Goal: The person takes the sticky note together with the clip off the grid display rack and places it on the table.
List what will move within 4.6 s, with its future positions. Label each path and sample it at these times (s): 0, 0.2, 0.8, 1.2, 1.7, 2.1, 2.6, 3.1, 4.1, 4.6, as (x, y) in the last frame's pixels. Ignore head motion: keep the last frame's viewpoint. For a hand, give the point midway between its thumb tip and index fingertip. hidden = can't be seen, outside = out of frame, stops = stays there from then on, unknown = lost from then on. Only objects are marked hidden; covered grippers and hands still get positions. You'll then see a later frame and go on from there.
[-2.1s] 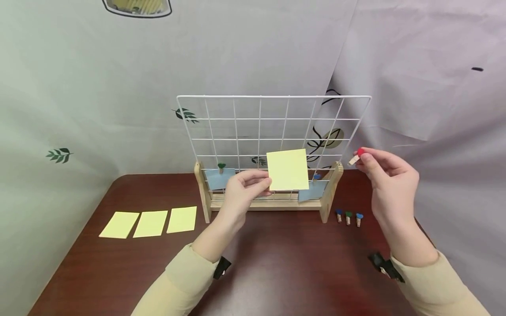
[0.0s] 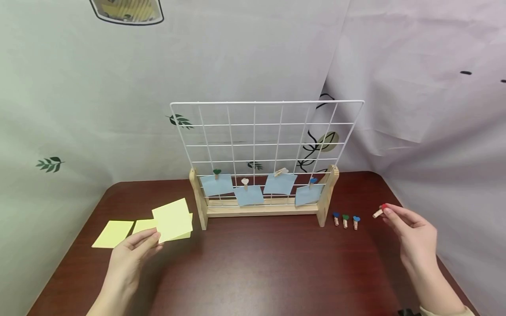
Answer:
yellow sticky note: (172, 220) (164, 228) (137, 250) (126, 254) (117, 260) (106, 262) (100, 264) (99, 263) (94, 265) (87, 267)
wooden clip with red heart: (380, 211) (379, 214) (376, 222) (373, 223) (370, 225) (367, 227) (364, 226) stops
left hand: (153, 236) (142, 245) (114, 265) (101, 268) (90, 277) (78, 278) (69, 277) (67, 279) (60, 280) (63, 275)
right hand: (387, 208) (384, 211) (380, 219) (375, 219) (369, 224) (367, 228) (365, 225) (364, 224) (365, 224) (369, 221)

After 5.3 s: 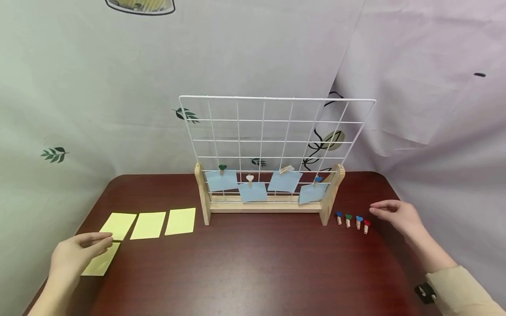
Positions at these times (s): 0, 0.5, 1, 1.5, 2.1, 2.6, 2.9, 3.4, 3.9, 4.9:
left hand: (104, 239) (135, 229) (162, 225) (182, 221) (200, 215) (210, 211) (216, 209) (220, 204) (219, 196) (212, 192)
right hand: (370, 211) (359, 204) (345, 201) (323, 201) (303, 204) (287, 205) (277, 204) (257, 198) (241, 190) (225, 179)

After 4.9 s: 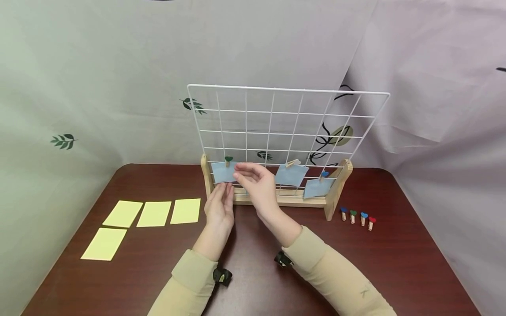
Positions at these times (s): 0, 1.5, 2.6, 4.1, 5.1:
blue sticky note: (225, 172) (225, 172) (225, 174) (223, 186) (200, 204)
wooden clip with green heart: (229, 162) (229, 162) (228, 163) (234, 167) (258, 178)
left hand: (218, 183) (218, 184) (219, 184) (213, 198) (185, 217)
right hand: (231, 170) (224, 157) (223, 158) (234, 164) (259, 176)

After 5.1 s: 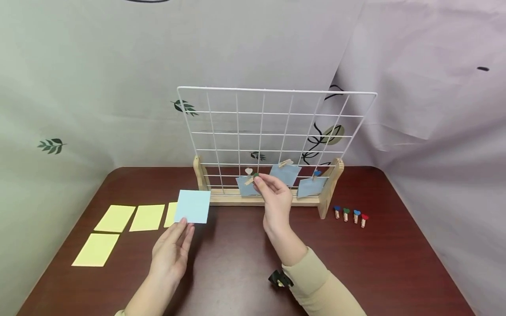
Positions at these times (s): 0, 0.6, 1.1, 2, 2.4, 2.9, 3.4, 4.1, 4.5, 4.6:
blue sticky note: (193, 206) (178, 213) (161, 223) (135, 236) (132, 239) (130, 244) (132, 245) (135, 243) stops
wooden clip with green heart: (251, 179) (275, 187) (294, 194) (314, 199) (324, 204) (332, 212) (331, 219) (336, 226) stops
left hand: (179, 219) (164, 229) (146, 243) (119, 257) (113, 260) (112, 263) (114, 261) (113, 259) (115, 262) (115, 264)
right hand: (252, 176) (276, 185) (296, 192) (316, 194) (327, 200) (334, 208) (331, 215) (335, 223) stops

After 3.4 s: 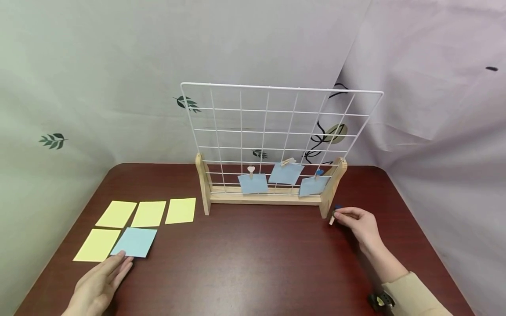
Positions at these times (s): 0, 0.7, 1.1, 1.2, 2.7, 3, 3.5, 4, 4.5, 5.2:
left hand: (115, 257) (114, 255) (116, 258) (116, 260) (133, 249) (145, 240) (163, 231) (183, 219) (199, 212) (220, 207)
right hand: (333, 215) (337, 222) (338, 223) (338, 223) (332, 214) (325, 209) (313, 203) (303, 200) (293, 197) (277, 196)

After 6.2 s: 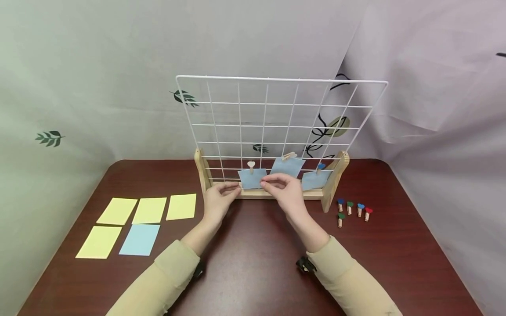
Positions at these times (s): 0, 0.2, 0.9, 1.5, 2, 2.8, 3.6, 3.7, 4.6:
right hand: (258, 182) (256, 178) (251, 171) (249, 171) (249, 171) (249, 166) stops

